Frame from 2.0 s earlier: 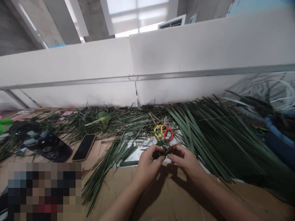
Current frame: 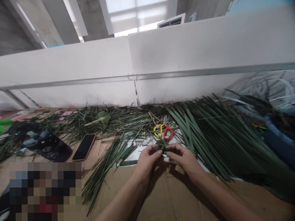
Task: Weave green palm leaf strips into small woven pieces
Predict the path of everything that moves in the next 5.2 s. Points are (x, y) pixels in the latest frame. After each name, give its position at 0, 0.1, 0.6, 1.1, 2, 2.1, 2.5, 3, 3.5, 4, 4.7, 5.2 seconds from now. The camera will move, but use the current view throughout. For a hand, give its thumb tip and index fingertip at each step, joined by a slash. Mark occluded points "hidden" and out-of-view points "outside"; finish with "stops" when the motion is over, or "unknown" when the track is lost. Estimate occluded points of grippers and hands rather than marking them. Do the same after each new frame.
left hand: (165, 152)/(160, 148) (163, 150)/(159, 146) (145, 137)/(132, 132) unknown
right hand: (166, 152)/(166, 150) (166, 152)/(165, 149) (171, 147)/(171, 145) (167, 152)/(166, 150) (167, 151)/(167, 154) (167, 151)/(166, 153) (166, 152)/(166, 152) (166, 153)/(164, 151) (166, 151)/(165, 153) (167, 150)/(169, 153) (168, 149)/(170, 154) (172, 145)/(170, 141)

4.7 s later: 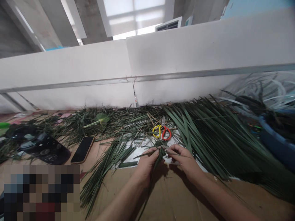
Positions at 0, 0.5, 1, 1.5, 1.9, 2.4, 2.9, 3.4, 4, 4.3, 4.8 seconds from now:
woven green palm leaf piece: (161, 149) (159, 147) (161, 148) (162, 149) (162, 149) (160, 148) (155, 149) (159, 156) (165, 164) (161, 167) (162, 169)
left hand: (161, 150)/(160, 150) (159, 148)/(156, 146) (160, 150)/(156, 146) (164, 154)/(160, 151) (163, 154)/(160, 151) (160, 153)/(156, 150) (152, 147)/(149, 145) (160, 161)/(158, 157) (162, 173)/(163, 170) (160, 172)/(161, 170) (161, 176)/(161, 174)
right hand: (166, 149)/(168, 155) (170, 145)/(169, 142) (167, 152)/(166, 149) (169, 151)/(167, 153) (167, 149)/(168, 151) (173, 140)/(173, 140) (176, 154)/(172, 151) (174, 149)/(173, 150) (172, 161)/(172, 161) (178, 152)/(178, 151) (171, 169)/(168, 165)

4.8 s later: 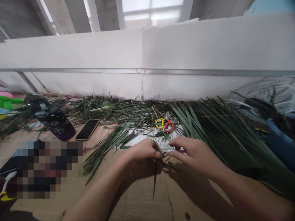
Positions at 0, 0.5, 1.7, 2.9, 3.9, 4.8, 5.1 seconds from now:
woven green palm leaf piece: (161, 153) (162, 154) (160, 133) (166, 135) (161, 134) stops
right hand: (171, 151)/(168, 149) (168, 153)/(168, 153) (173, 132)/(171, 136) (176, 130)/(173, 133) (174, 144)/(176, 145) (173, 148)/(173, 149) (173, 148)/(173, 149)

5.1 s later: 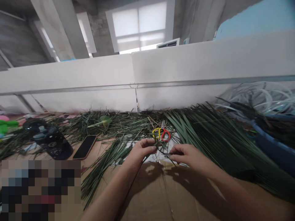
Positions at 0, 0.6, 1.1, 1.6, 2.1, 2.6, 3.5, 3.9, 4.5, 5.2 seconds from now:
woven green palm leaf piece: (159, 146) (156, 145) (159, 148) (159, 148) (159, 147) (157, 156) (161, 154) stops
left hand: (158, 149)/(154, 143) (154, 144)/(151, 136) (156, 145)/(154, 141) (157, 148)/(153, 144) (152, 140)/(153, 141) (155, 145)/(158, 148) (162, 159)/(163, 158) (163, 162)/(166, 163) (163, 161)/(161, 157) (165, 156)/(160, 154)
right hand: (170, 158)/(171, 159) (169, 152)/(165, 145) (162, 156)/(161, 156) (164, 156)/(160, 154) (165, 153)/(161, 152) (166, 155)/(162, 157) (171, 147)/(166, 148) (172, 149)/(164, 149) (169, 153)/(164, 157) (169, 150)/(164, 146)

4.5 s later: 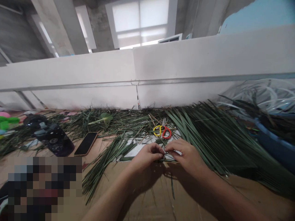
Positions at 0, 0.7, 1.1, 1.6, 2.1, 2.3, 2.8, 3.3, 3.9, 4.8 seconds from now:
left hand: (164, 158)/(162, 154) (167, 153)/(161, 151) (168, 156)/(163, 152) (168, 156)/(165, 152) (168, 153)/(164, 149) (168, 153)/(167, 149) (170, 154)/(164, 146) (167, 152)/(160, 150) (169, 152)/(161, 151) (166, 149)/(160, 149)
right hand: (170, 150)/(166, 154) (171, 147)/(166, 143) (171, 149)/(164, 148) (170, 148)/(168, 150) (169, 149)/(164, 149) (170, 148)/(162, 148) (169, 152)/(162, 145) (168, 153)/(166, 149) (166, 153)/(166, 150) (168, 154)/(165, 152)

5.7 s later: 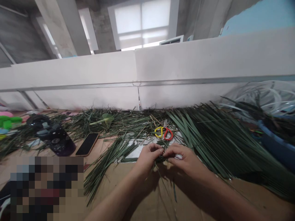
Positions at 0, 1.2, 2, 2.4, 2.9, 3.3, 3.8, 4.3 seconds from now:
left hand: (167, 151)/(162, 151) (165, 153)/(166, 153) (166, 156)/(169, 155) (166, 156)/(166, 154) (167, 156)/(170, 155) (165, 157)/(169, 155) (166, 154)/(168, 156) (166, 154)/(167, 156)
right hand: (167, 158)/(163, 158) (167, 150)/(170, 153) (168, 150)/(170, 151) (170, 147)/(172, 150) (170, 146)/(172, 148) (172, 143)/(175, 146) (170, 154)/(164, 150) (171, 153)/(165, 152)

